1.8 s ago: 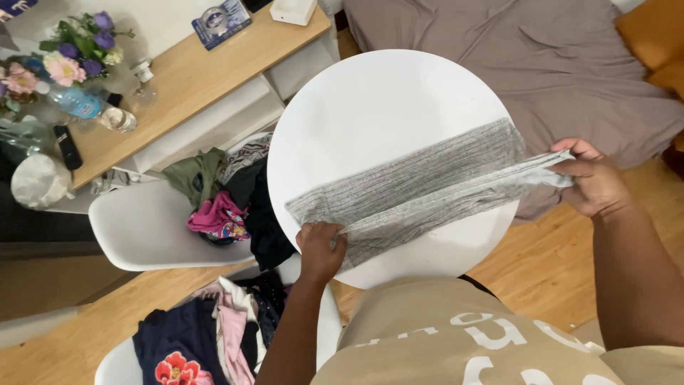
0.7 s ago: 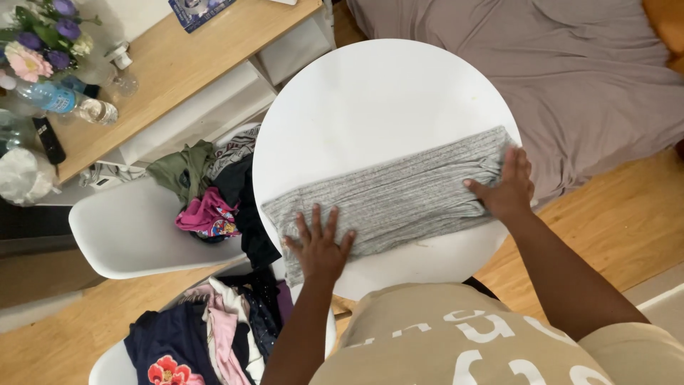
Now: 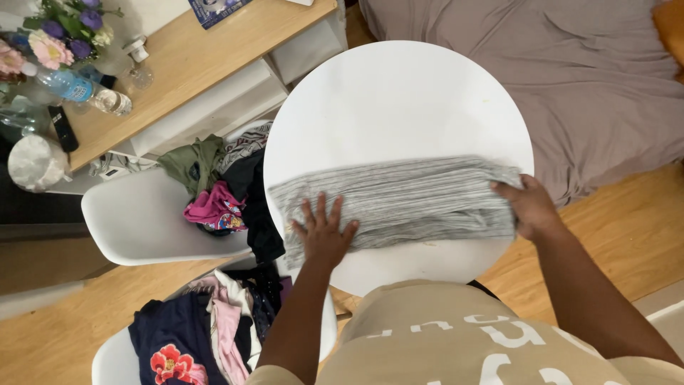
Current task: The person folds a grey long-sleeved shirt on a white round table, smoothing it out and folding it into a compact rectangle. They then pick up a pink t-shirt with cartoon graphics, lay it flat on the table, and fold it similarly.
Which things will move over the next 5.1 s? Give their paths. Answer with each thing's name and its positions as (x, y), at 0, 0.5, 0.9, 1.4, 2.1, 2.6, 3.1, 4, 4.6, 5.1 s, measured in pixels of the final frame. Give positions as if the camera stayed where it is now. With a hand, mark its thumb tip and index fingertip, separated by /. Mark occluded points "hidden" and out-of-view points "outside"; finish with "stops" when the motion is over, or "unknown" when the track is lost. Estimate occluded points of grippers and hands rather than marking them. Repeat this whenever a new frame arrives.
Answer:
grey ribbed long-sleeved shirt: (398, 203) (451, 190) (409, 194) (409, 196) (412, 198) (399, 206) (376, 194) (348, 262) (292, 318) (226, 355)
left hand: (357, 221)/(337, 196) (380, 210)/(382, 203) (342, 198)/(365, 196) (385, 213)/(364, 183) (392, 235)/(387, 206) (368, 239)/(366, 212) (338, 223)/(342, 224) (305, 383)/(327, 327) outside outside
right hand: (492, 186)/(518, 180) (529, 150)/(545, 139) (416, 229)/(415, 208) (420, 209)/(425, 177) (450, 204)/(471, 177) (424, 212)/(426, 199) (359, 224)/(353, 200) (361, 363)/(330, 327) (261, 378)/(233, 354) outside

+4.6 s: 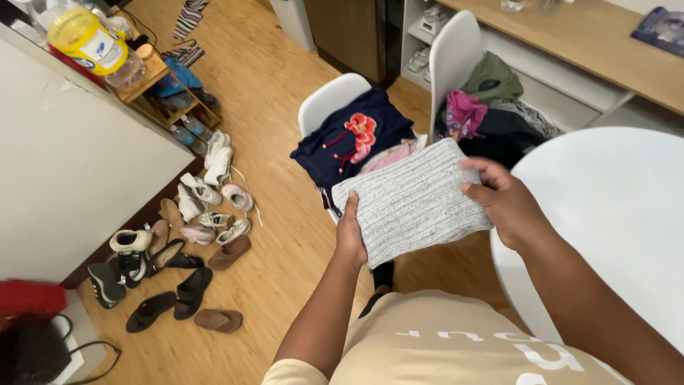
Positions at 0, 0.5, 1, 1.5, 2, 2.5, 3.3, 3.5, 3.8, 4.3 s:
grey ribbed long-sleeved shirt: (415, 201) (349, 156) (339, 138) (333, 139) (341, 128) stops
pink cartoon t-shirt with striped sleeves: (464, 114) (464, 114) (464, 114) (464, 114) (464, 114) (464, 114) (456, 111) (457, 119) (458, 109) (471, 7)
left hand: (352, 192)/(373, 192) (285, 140)/(301, 144) (315, 132)/(283, 129) (363, 130)/(338, 109) (409, 139)/(399, 111) (428, 135)/(426, 109) (439, 118)/(443, 101) (445, 113)/(448, 95) (438, 119)/(440, 107) (433, 102)/(419, 76)
right hand: (464, 184)/(466, 155) (382, 120)/(373, 117) (375, 123)/(385, 101) (402, 144)/(411, 129) (440, 165)/(454, 154) (450, 156)/(461, 145) (449, 133)/(454, 124) (447, 137)/(453, 131) (451, 121)/(452, 120) (450, 39)/(448, 31)

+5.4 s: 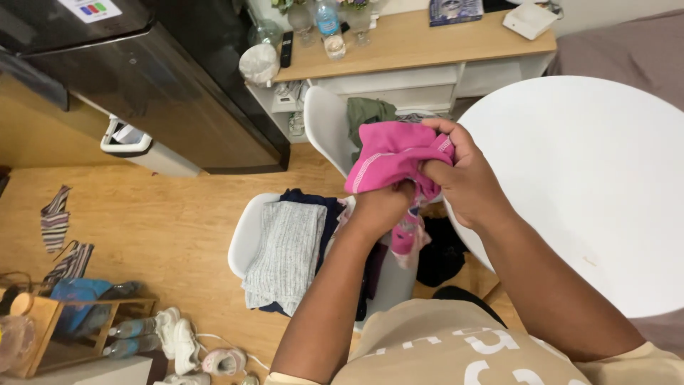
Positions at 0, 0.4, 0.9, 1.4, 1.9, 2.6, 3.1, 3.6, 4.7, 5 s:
pink cartoon t-shirt with striped sleeves: (398, 163) (438, 176) (533, 221) (607, 273) outside (633, 267) (563, 256) (528, 233) (524, 206) (520, 191)
left hand: (409, 182)/(418, 160) (414, 148)/(422, 137) (550, 172)/(548, 152) (666, 226)/(662, 213) (568, 271)/(554, 271) (448, 185)/(449, 173) (417, 185)/(413, 181) (483, 224)/(468, 197) (479, 192)/(473, 167) (480, 175)/(472, 151)
right hand: (423, 165)/(424, 122) (501, 171)/(489, 130) (612, 185)/(625, 142) (676, 252)/(678, 203) outside outside outside (568, 253)/(589, 231) (550, 211)/(562, 195) (548, 194)/(560, 180)

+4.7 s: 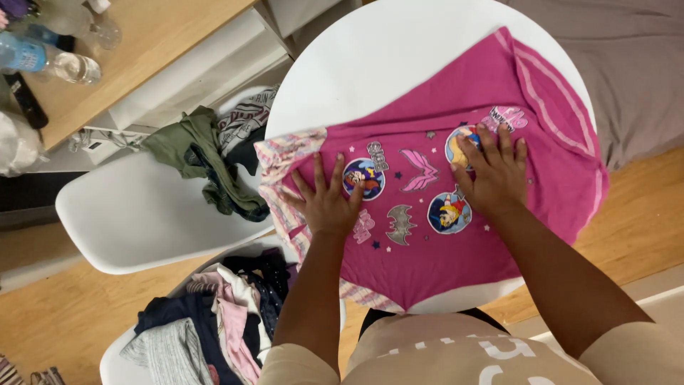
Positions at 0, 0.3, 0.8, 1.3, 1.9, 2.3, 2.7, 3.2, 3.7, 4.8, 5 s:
pink cartoon t-shirt with striped sleeves: (422, 176) (411, 156) (411, 143) (420, 149) (446, 160) (458, 164) (456, 169) (455, 175) (482, 188) (467, 189) (459, 182)
left hand: (362, 185)/(341, 157) (356, 158)/(334, 130) (349, 141)/(331, 115) (359, 196)/(343, 174) (377, 220)/(353, 201) (363, 250)/(329, 247) (350, 268)/(354, 257) (358, 291)/(367, 284) (369, 313)/(380, 317) (327, 288)/(314, 280) (318, 270)/(307, 262)
right hand: (455, 168)/(461, 140) (445, 145)/(453, 117) (443, 128)/(453, 101) (450, 131)/(458, 100) (516, 147)/(516, 120) (581, 145)/(595, 116) (617, 155)/(639, 127) (634, 179)/(622, 171) outside/(670, 153) outside/(681, 139) (676, 128)/(666, 126)

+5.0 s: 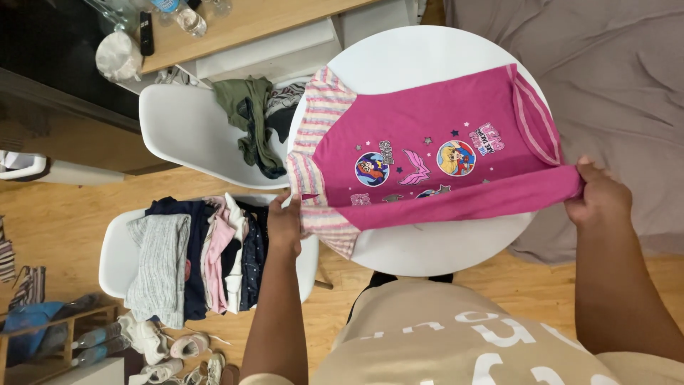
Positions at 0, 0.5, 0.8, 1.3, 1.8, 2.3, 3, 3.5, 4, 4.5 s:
pink cartoon t-shirt with striped sleeves: (417, 160) (417, 147) (420, 145) (416, 148) (413, 149) (414, 161) (414, 150) (415, 147) (417, 146) (418, 141)
left hand: (296, 195)/(291, 192) (319, 195)/(309, 189) (329, 200)/(318, 193) (304, 203)/(302, 201) (292, 200)/(292, 198) (321, 222)/(328, 235) (311, 182)/(318, 192) (310, 176)/(317, 184) (320, 175)/(321, 177) (341, 185)/(316, 170)
right hand: (586, 161)/(584, 161) (538, 171)/(548, 162) (519, 173)/(526, 170) (555, 164)/(562, 161) (550, 167)/(552, 166) (554, 184)/(542, 186) (542, 165)/(538, 160) (539, 156)/(530, 147) (531, 161)/(525, 150) (410, 196)/(410, 169)

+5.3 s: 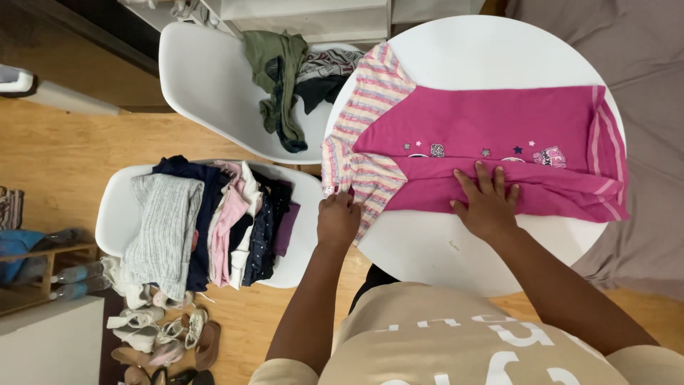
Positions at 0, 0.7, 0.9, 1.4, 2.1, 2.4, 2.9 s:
left hand: (358, 205)/(349, 202) (389, 195)/(395, 181) (386, 190)/(387, 183) (359, 181)/(360, 177) (358, 179)/(355, 175) (354, 179)/(356, 173) (370, 173)/(370, 170)
right hand: (450, 203)/(458, 171) (392, 201)/(390, 196) (413, 197)/(415, 190) (487, 197)/(485, 184) (477, 222)/(487, 210) (487, 208)/(494, 193) (574, 188)/(560, 179)

